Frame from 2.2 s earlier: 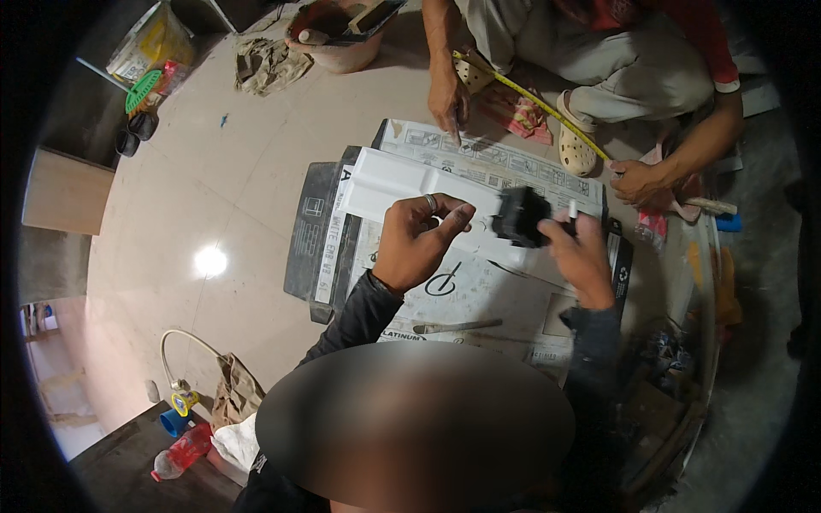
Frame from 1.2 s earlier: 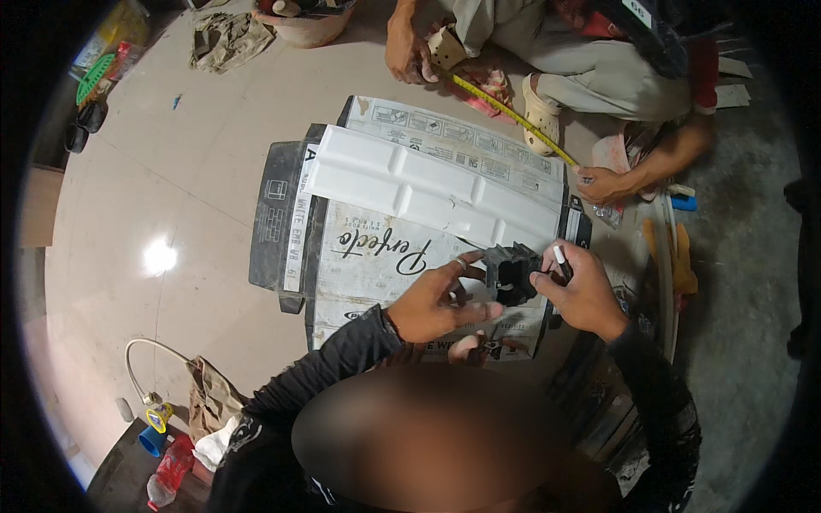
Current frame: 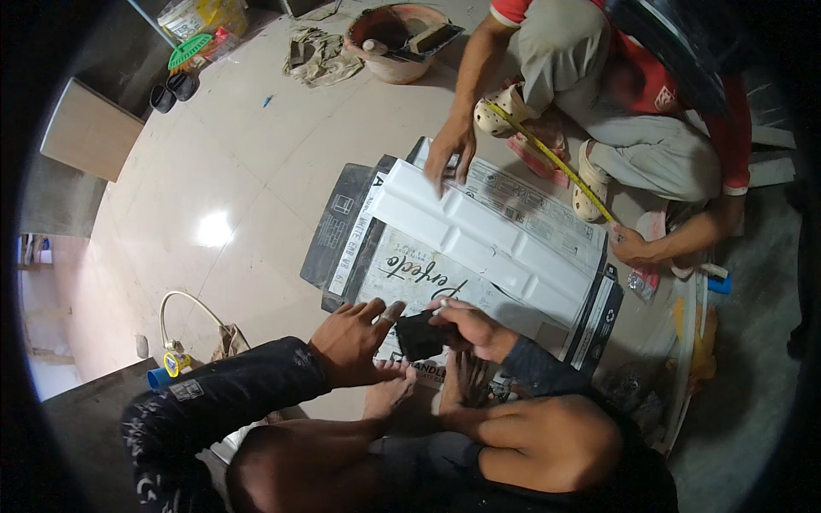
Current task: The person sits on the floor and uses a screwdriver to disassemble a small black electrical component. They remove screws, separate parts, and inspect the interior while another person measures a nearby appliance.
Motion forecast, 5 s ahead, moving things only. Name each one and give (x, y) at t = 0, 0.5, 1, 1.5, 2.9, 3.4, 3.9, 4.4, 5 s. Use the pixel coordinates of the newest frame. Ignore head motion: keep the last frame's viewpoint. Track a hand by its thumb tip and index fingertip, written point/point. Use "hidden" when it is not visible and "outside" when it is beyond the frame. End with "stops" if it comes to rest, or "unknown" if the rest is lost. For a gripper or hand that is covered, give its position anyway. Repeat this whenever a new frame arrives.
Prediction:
black plastic electrical box: (421, 336) (467, 275) (461, 243) (500, 230) (480, 214) (480, 214) (480, 214) (498, 242) (519, 257)
black marker with white end: (440, 305) (524, 279) (518, 251) (503, 237) (526, 247) (543, 240) (527, 248) (508, 241) (500, 235)
left hand: (398, 367)/(398, 306) (483, 312)/(468, 316) (485, 274)/(483, 294) (466, 258)/(468, 279) (458, 305)/(453, 287) (440, 287)/(444, 274) (467, 279)/(460, 274) (471, 268)/(469, 280) (465, 260)/(467, 261)
right hand: (436, 313)/(427, 309) (503, 287)/(501, 282) (500, 256)/(509, 253) (491, 248)/(500, 246) (510, 249)/(505, 254) (519, 242)/(518, 235) (507, 255)/(509, 238) (490, 249)/(500, 234) (486, 244)/(489, 234)

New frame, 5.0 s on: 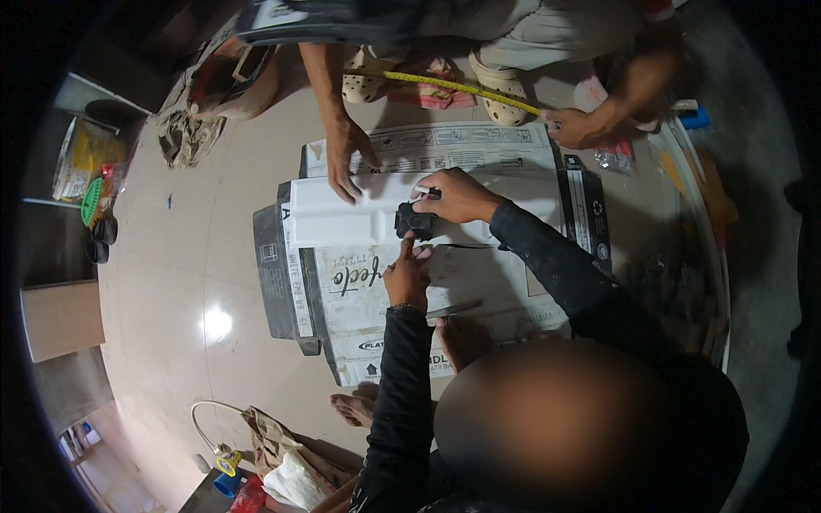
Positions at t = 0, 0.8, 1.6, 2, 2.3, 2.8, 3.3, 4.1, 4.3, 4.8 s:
black plastic electrical box: (414, 221) (435, 216) (440, 213) (439, 213) (438, 213) (440, 212) (437, 210) stops
black marker with white end: (428, 192) (413, 194) stops
left hand: (410, 237)/(415, 235) (398, 238)/(403, 238) (396, 239)/(402, 241) (396, 242)/(398, 239) (397, 242)/(400, 242) (396, 241)/(404, 246) (397, 242)/(403, 245) (400, 243)/(409, 244) stops

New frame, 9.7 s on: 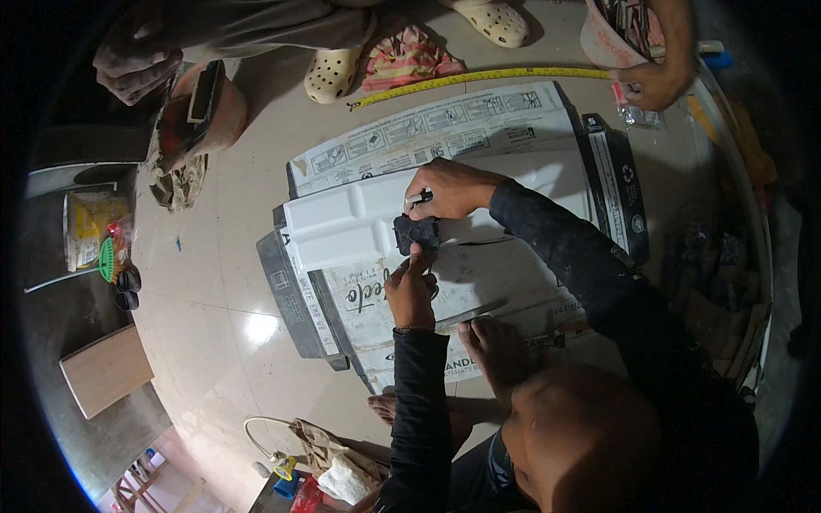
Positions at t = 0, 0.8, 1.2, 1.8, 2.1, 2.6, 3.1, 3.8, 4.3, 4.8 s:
left hand: (412, 243)/(432, 253) (413, 243)/(433, 253) (413, 244)/(431, 253) (419, 243)/(438, 252) (426, 250)/(437, 251) (426, 250)/(434, 253) (425, 257)/(431, 253) (421, 261)/(429, 250) (414, 250)/(432, 252) (422, 262)/(430, 252)

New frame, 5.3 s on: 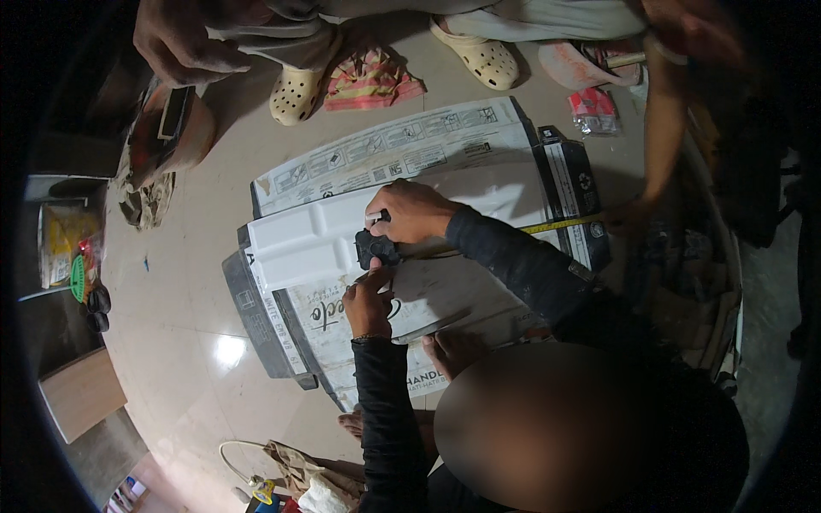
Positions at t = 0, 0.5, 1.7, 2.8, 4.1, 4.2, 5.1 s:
black plastic electrical box: (376, 249) (374, 248) (378, 249) (381, 247) (399, 250) stops
black marker with white end: (380, 215) (373, 220) (372, 206) (379, 205) (387, 192) (384, 189) (379, 191)
left hand: (380, 277)/(388, 267) (373, 258)/(385, 268) (371, 252)/(379, 262) (390, 242)/(384, 262) (409, 248)/(385, 283) stops
right hand: (378, 232)/(378, 226) (375, 232)/(374, 224) (382, 230)/(383, 222) (384, 231)/(386, 225) (384, 208)/(380, 201) (380, 205)/(377, 199) (377, 206)/(377, 201)

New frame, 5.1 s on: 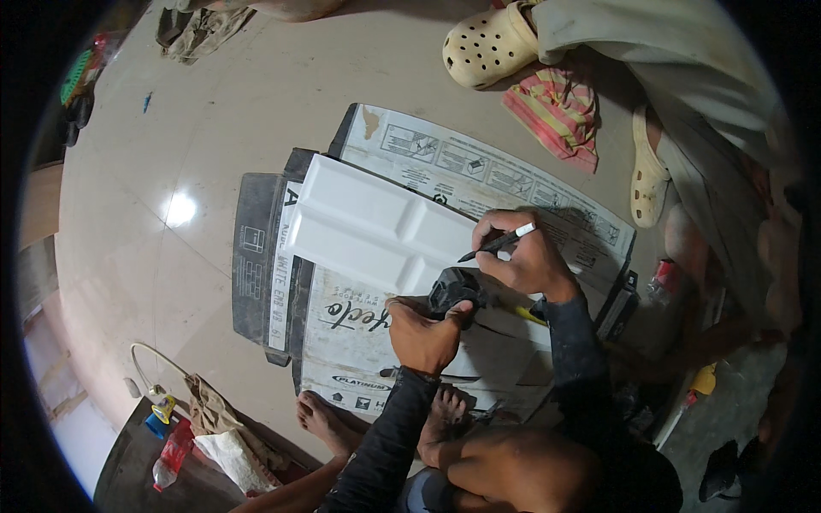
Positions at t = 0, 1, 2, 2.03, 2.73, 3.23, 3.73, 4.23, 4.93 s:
black marker with white end: (498, 242) (484, 244) (474, 236) (475, 236) (456, 245) (455, 243) (458, 239) (456, 240) (426, 269)
right hand: (484, 257)/(487, 250) (470, 260)/(468, 251) (462, 256)/(464, 246) (462, 256)/(464, 247) (452, 270)/(451, 260) (451, 265)/(450, 254) (455, 261)/(454, 250) (449, 265)/(447, 254) (431, 288)/(428, 281)

